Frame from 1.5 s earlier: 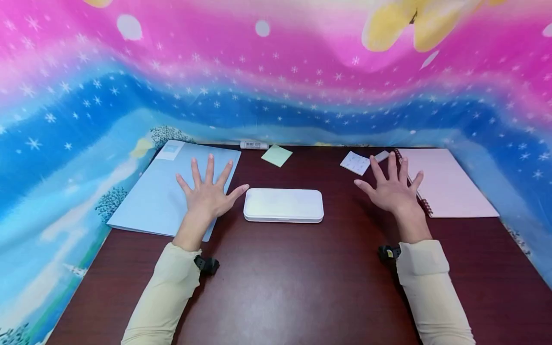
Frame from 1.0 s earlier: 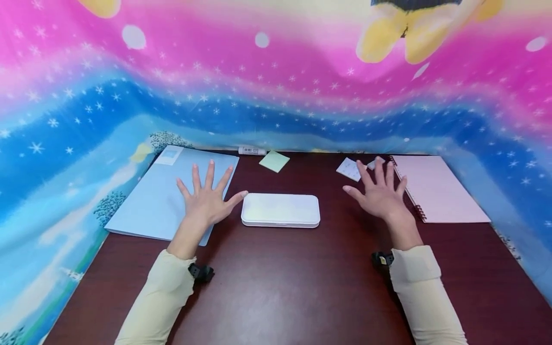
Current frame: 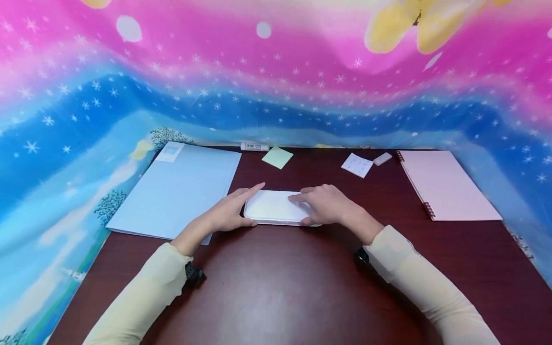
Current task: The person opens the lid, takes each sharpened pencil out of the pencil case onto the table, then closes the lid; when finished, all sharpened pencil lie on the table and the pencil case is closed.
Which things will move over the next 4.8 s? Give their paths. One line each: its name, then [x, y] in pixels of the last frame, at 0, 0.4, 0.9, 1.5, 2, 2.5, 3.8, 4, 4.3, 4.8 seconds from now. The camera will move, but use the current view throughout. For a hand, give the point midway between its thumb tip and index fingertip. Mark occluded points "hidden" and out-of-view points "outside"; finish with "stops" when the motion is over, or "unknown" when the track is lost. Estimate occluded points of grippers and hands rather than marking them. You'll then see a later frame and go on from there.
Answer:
pink pencil: hidden hidden hidden hidden hidden hidden [288, 196] [296, 193] [320, 190] [350, 186]
right hand: [290, 211] [290, 211] [289, 208] [295, 174] [290, 174] [292, 170] [306, 195] [317, 192] [335, 190] [365, 188]

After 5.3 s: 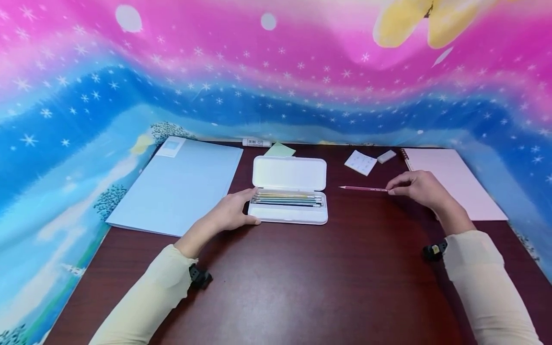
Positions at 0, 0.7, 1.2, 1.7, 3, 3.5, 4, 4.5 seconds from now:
right hand: [383, 191] [381, 198] [378, 199] [376, 193] [292, 199] stops

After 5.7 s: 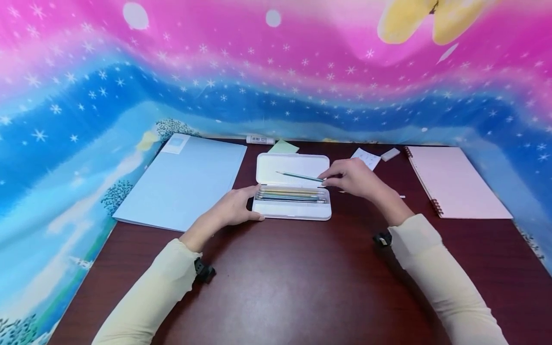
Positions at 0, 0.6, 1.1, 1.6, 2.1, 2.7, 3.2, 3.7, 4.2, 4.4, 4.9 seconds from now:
light teal pencil: [304, 177] [348, 180] [370, 187] [372, 194] [374, 199] [372, 196] [370, 196] [376, 197] stops
right hand: [317, 182] [358, 184] [377, 190] [381, 195] [378, 198] [376, 197] [375, 194] [347, 189] [307, 198] [305, 200] [313, 192]

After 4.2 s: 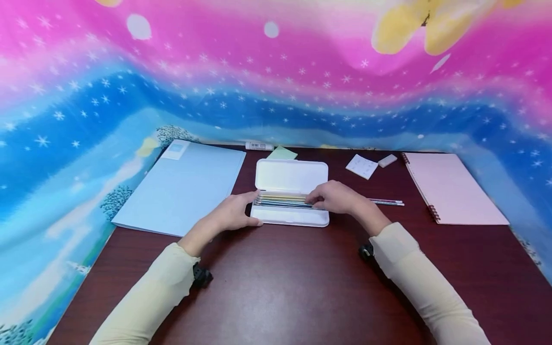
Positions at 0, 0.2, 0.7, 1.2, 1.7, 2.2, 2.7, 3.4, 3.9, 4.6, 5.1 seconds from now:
dark blue pencil: hidden hidden [292, 193] [324, 186] [349, 191] [365, 197] [366, 203] [367, 202] [368, 203] stops
right hand: [305, 203] [303, 205] [311, 196] [344, 189] [369, 194] [384, 201] [387, 204] [386, 204] [384, 204] [357, 198] [309, 204]

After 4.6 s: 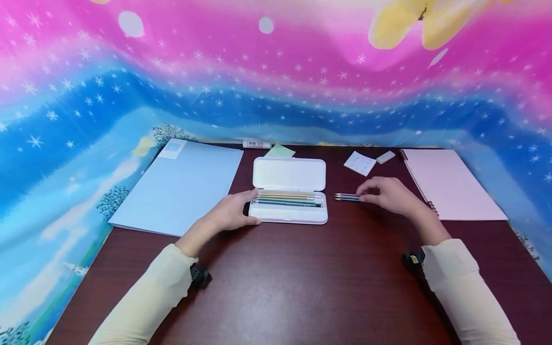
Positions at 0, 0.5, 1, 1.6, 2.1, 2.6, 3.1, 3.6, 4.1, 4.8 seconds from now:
teal green pencil: hidden hidden [282, 202] [281, 199] [310, 190] [345, 193] [359, 197] [365, 200] stops
right hand: [355, 195] [307, 202] [300, 209] [303, 204] [336, 194] [366, 196] [379, 202] [385, 203] [383, 204] [377, 190]

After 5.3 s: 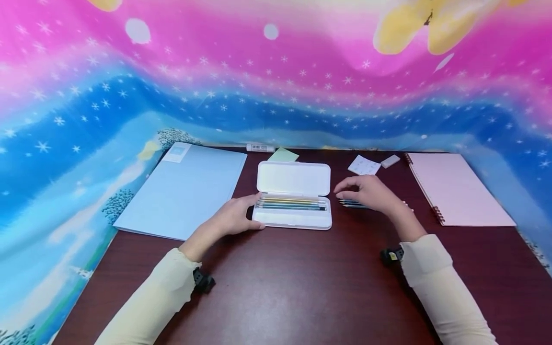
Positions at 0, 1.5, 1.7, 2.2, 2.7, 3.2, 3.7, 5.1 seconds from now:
dark green pencil: [292, 208] [296, 198] [313, 195] [350, 198] [374, 203] [379, 209] [376, 211] [384, 211]
right hand: [332, 194] [318, 199] [332, 196] [368, 199] [389, 205] [395, 211] [392, 211] [306, 206]

